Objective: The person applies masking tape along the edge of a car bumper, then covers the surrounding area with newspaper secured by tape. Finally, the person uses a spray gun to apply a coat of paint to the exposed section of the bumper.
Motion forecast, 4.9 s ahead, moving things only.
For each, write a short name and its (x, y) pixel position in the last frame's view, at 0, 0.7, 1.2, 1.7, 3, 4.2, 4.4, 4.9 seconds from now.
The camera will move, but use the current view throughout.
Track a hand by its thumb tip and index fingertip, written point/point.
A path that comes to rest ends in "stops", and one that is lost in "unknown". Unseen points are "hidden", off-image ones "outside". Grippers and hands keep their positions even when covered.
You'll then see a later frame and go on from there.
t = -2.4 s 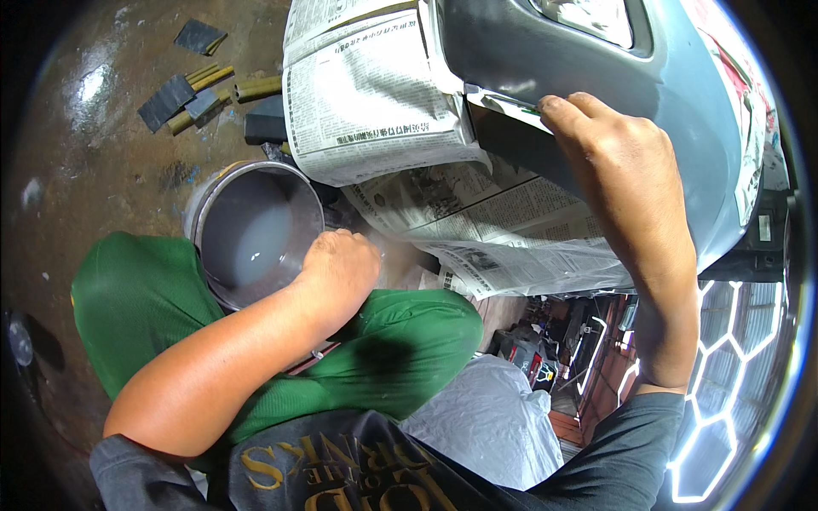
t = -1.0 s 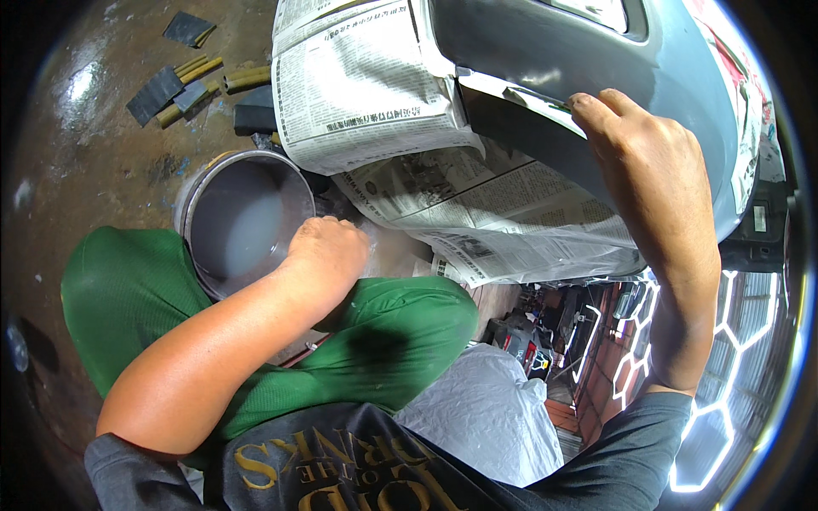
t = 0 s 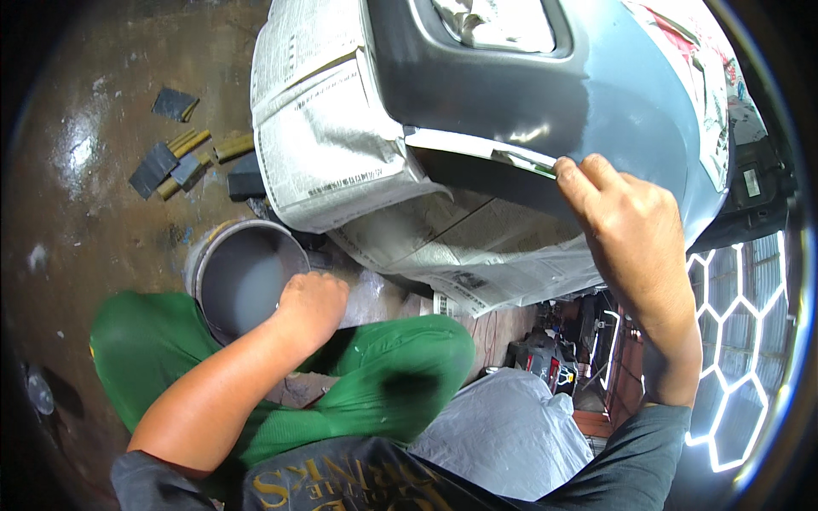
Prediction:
green utility knife: (539, 167) (553, 173) (563, 164) (585, 182) (602, 196) (624, 214) (629, 220) (644, 229)
left hand: (326, 307)/(329, 294) (325, 299)/(328, 287) (315, 296)/(320, 284) (314, 295)/(317, 285) (316, 291)/(316, 284) (309, 294)/(307, 288) stops
right hand: (585, 198)/(568, 170) (596, 211)/(594, 185) (594, 182)/(588, 162) (621, 207)/(610, 181) (633, 233)/(635, 210) (645, 254)/(651, 230) (650, 260)/(655, 235) (663, 266)/(667, 243)

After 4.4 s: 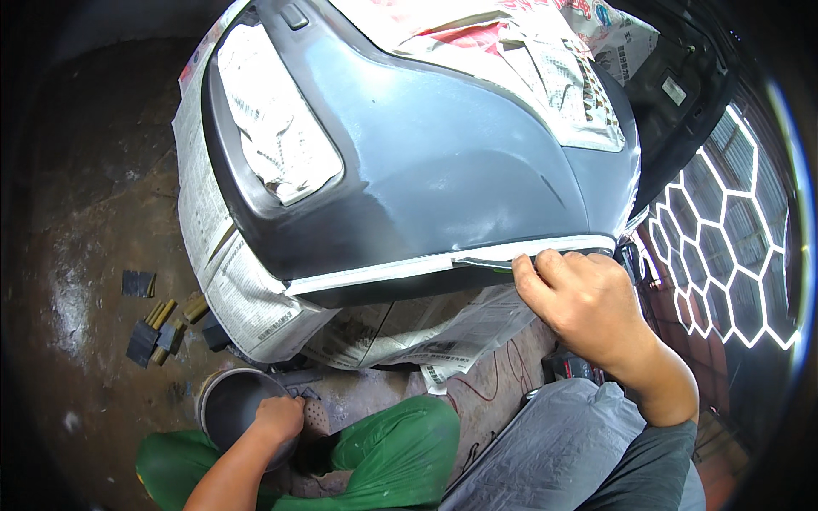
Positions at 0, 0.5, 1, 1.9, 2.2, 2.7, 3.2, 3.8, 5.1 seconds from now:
green utility knife: (500, 267) (525, 263) (539, 270) (489, 414) (582, 315) (567, 228) (505, 249) (498, 243) (505, 245)
left hand: (298, 413)/(296, 407) (298, 415)/(293, 407) (295, 413)/(290, 408) outside/(283, 503) outside (433, 470)/(409, 471) (438, 457)/(426, 455) stops
right hand: (543, 290)/(534, 266) (565, 284)/(557, 262) (577, 284)/(572, 261) (515, 422)/(503, 411) (598, 326)/(593, 311) (588, 224)/(595, 215) (535, 236)/(530, 241) (527, 228)/(520, 236) (538, 233)/(536, 239)

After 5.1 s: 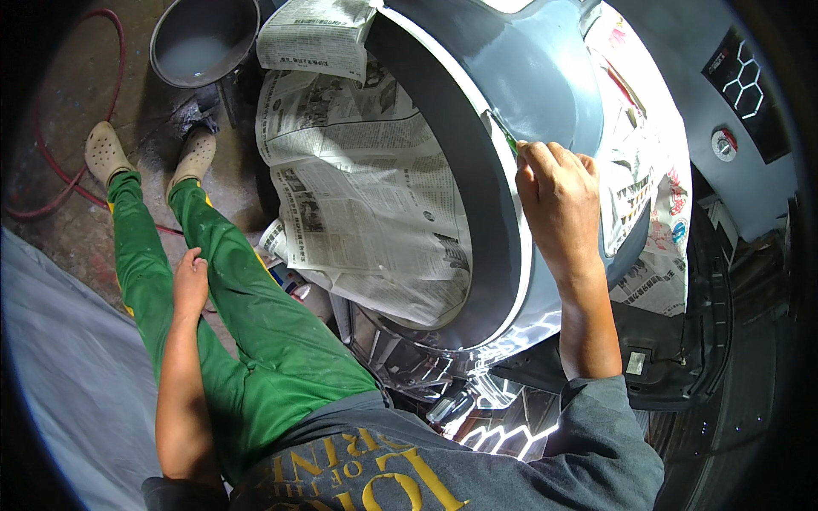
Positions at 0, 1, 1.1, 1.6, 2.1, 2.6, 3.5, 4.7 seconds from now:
green utility knife: (510, 139) (517, 157) (519, 159) (522, 170) (529, 192) (533, 215) (537, 257) (475, 347)
left hand: (199, 260)/(197, 250) (199, 255)/(196, 244) (199, 256)/(197, 245) (199, 253)/(197, 243) (199, 253)/(197, 242) (199, 251)/(197, 240) (200, 248)/(198, 237) (181, 243)/(177, 231)
right hand: (531, 169)/(529, 162) (535, 192)/(537, 185) (535, 193)/(537, 186) (536, 205)/(539, 198) (541, 226)/(544, 217) (544, 250)/(547, 236) (541, 290)/(544, 276) (480, 377)/(491, 351)

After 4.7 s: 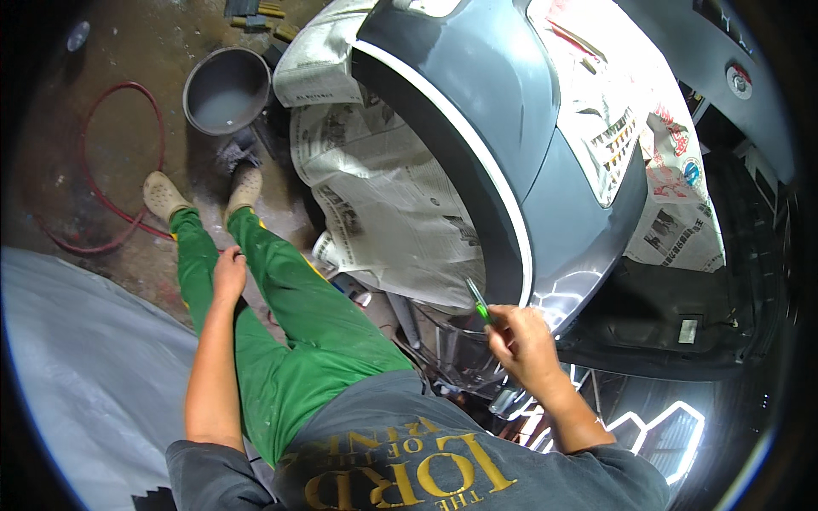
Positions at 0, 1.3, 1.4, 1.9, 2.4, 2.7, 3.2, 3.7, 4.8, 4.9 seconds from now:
green utility knife: (481, 308) (431, 75) (437, 9) (451, 42) (408, 142) (393, 106) (437, 116) (435, 109) (411, 90) (411, 88)
left hand: (239, 256)/(235, 248) (187, 149)/(163, 139) (147, 95)/(112, 97) (140, 28)/(134, 26) (236, 87)/(242, 82) (232, 92)/(236, 89) stops
right hand: (490, 337)/(494, 310) (439, 104)/(434, 120) (442, 11)/(434, 38) (440, 35)/(441, 51) (392, 124)/(395, 138) (378, 92)/(383, 104) (417, 101)/(429, 120) (414, 91)/(430, 113) (383, 65)/(402, 86) (386, 62)/(402, 82)

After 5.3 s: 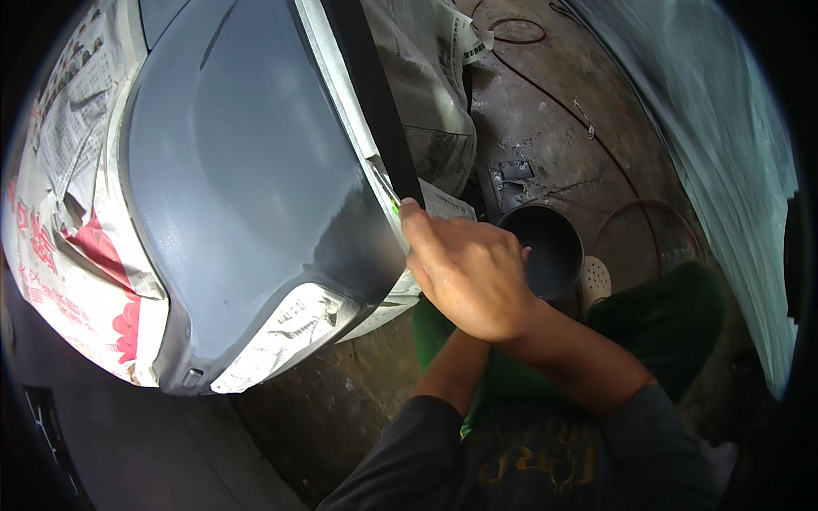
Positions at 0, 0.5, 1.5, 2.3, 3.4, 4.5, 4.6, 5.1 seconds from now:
green utility knife: (394, 201) (405, 232) (422, 269) (459, 285) (449, 234) (438, 248) (458, 244) (465, 229)
strip of white masking tape: (336, 64) (336, 64) (336, 64) (336, 64) (407, 193) stops
left hand: (527, 251)/(521, 257) (529, 253)/(522, 257) (551, 295)/(542, 294) (506, 269)/(508, 263) (420, 250)/(428, 252) (427, 252)/(431, 252) (427, 255)/(431, 256) (421, 257)/(427, 257)
right hand: (420, 249)/(408, 207) (426, 267)/(424, 249) (432, 292)/(434, 271) (474, 304)/(479, 288) (479, 231)/(457, 226) (474, 246)/(459, 241) (480, 236)/(466, 233) (455, 246)/(458, 245)

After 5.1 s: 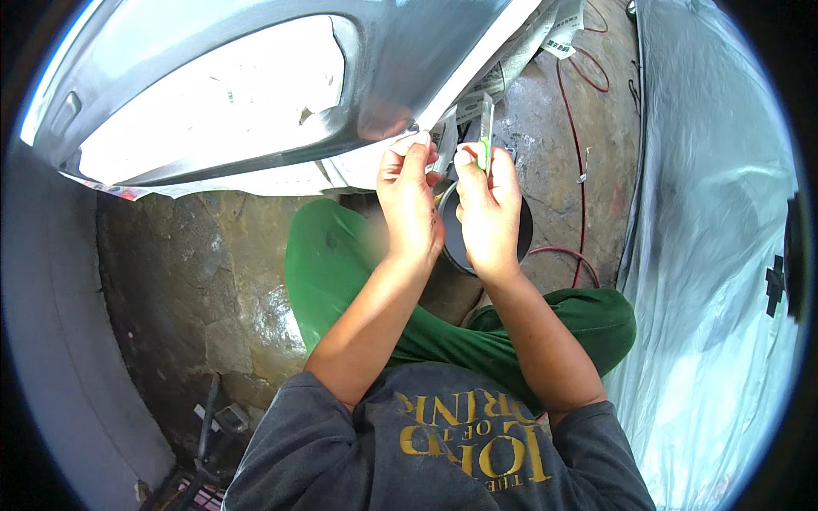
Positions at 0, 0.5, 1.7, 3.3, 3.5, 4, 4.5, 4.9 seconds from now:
green utility knife: (484, 144) (457, 130) (534, 138) hidden hidden hidden hidden hidden
strip of white masking tape: (476, 63) (463, 67) (517, 46) hidden hidden hidden hidden hidden
left hand: (415, 138)/(419, 143) (395, 170)/(397, 136) (413, 179)/(400, 134) (565, 378)/(508, 339) (622, 292)/(567, 283) (713, 235)/(681, 230) (633, 347)/(621, 347) (651, 250)/(630, 253)
right hand: (465, 151)/(462, 154) (426, 131)/(426, 129) (493, 135)/(489, 135) unknown

